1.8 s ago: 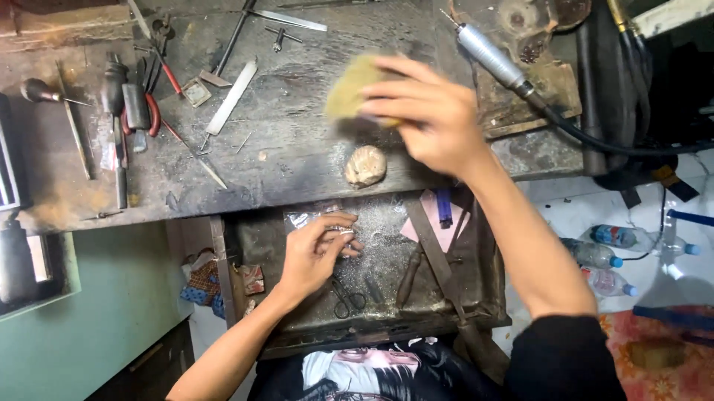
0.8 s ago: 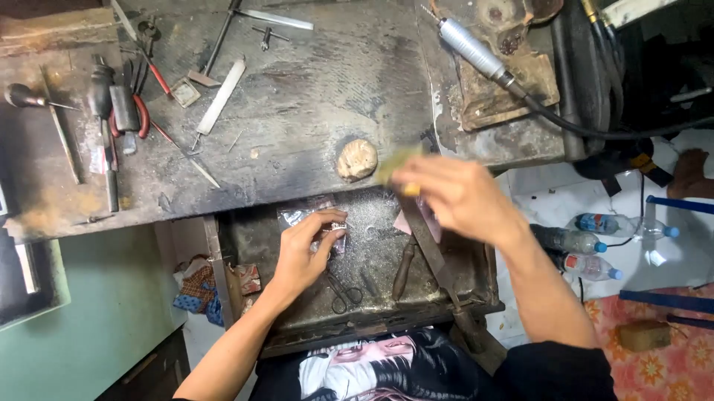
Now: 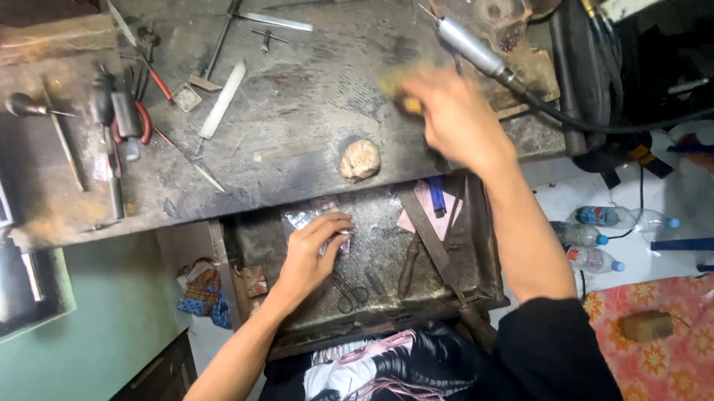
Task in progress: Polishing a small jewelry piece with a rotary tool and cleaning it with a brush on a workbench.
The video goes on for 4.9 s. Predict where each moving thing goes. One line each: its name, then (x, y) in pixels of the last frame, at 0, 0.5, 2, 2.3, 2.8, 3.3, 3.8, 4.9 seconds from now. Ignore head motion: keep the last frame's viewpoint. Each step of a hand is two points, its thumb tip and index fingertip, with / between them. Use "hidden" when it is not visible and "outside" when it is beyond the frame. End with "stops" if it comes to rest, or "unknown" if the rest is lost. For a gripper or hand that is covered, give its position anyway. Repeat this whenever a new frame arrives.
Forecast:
flat brush with short yellow handle: (404, 94) (388, 209) (305, 184) (323, 214) (375, 220) (431, 116) (369, 24) (369, 24)
small silver ring: (345, 231) hidden hidden hidden (340, 229) (360, 194) (375, 159) (373, 168)
left hand: (346, 236)/(352, 226) (340, 232)/(346, 223) (331, 235)/(335, 228) (325, 230)/(332, 228) (342, 235)/(339, 228) (365, 199)/(368, 184) (374, 161)/(372, 149) (368, 169)/(367, 159)
right hand: (441, 101)/(385, 84) (415, 215)/(388, 204) (324, 186)/(327, 197) (333, 221)/(335, 215) (386, 231)/(376, 214) (428, 118)/(452, 82) (372, 168)/(380, 153) (375, 172)/(379, 160)

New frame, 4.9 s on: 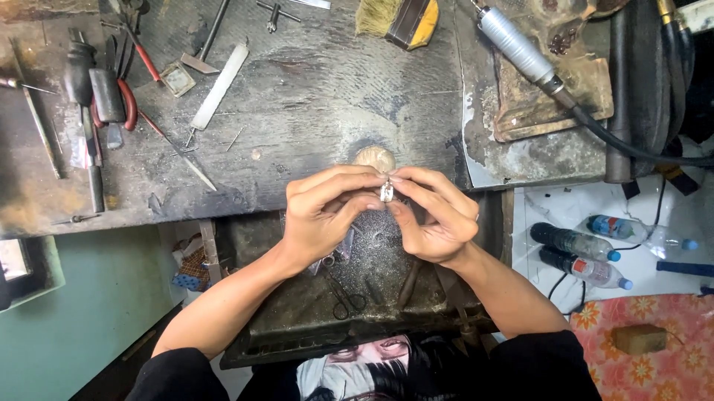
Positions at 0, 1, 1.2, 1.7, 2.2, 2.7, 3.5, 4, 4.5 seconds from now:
small silver ring: (386, 192) (387, 186) (386, 187) (380, 185) (375, 183) (368, 162) (383, 147) stops
silver rotary tool handpiece: (517, 47) (517, 47) (517, 47) (517, 47) (513, 53) (516, 200) (476, 170) (459, 193) (457, 191)
left hand: (381, 194)/(380, 181) (380, 192)/(381, 176) (380, 192)/(381, 176) (377, 194)/(375, 176) (367, 188)/(353, 150) (366, 168)/(369, 149) (372, 148)/(382, 145) (373, 150)/(374, 150) (372, 152)/(376, 154)
right hand: (387, 195)/(393, 181) (389, 189)/(392, 179) (400, 188)/(401, 173) (482, 77)/(530, 37) (485, 46)/(503, 38) (523, 186)/(537, 181) (448, 165)/(483, 152) (432, 189)/(482, 185) (429, 185)/(479, 183)

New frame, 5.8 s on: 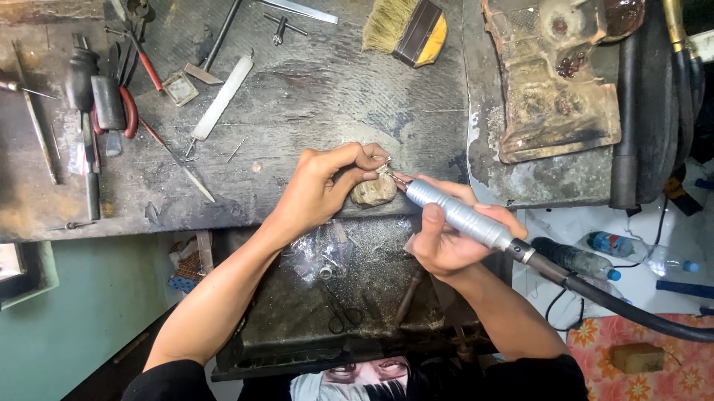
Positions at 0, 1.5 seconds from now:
small silver ring: (383, 166) (332, 163)
silver rotary tool handpiece: (460, 215) (471, 132)
left hand: (376, 171)/(376, 173) (412, 267)/(437, 259)
right hand: (432, 208)/(482, 209) (407, 242)/(356, 237)

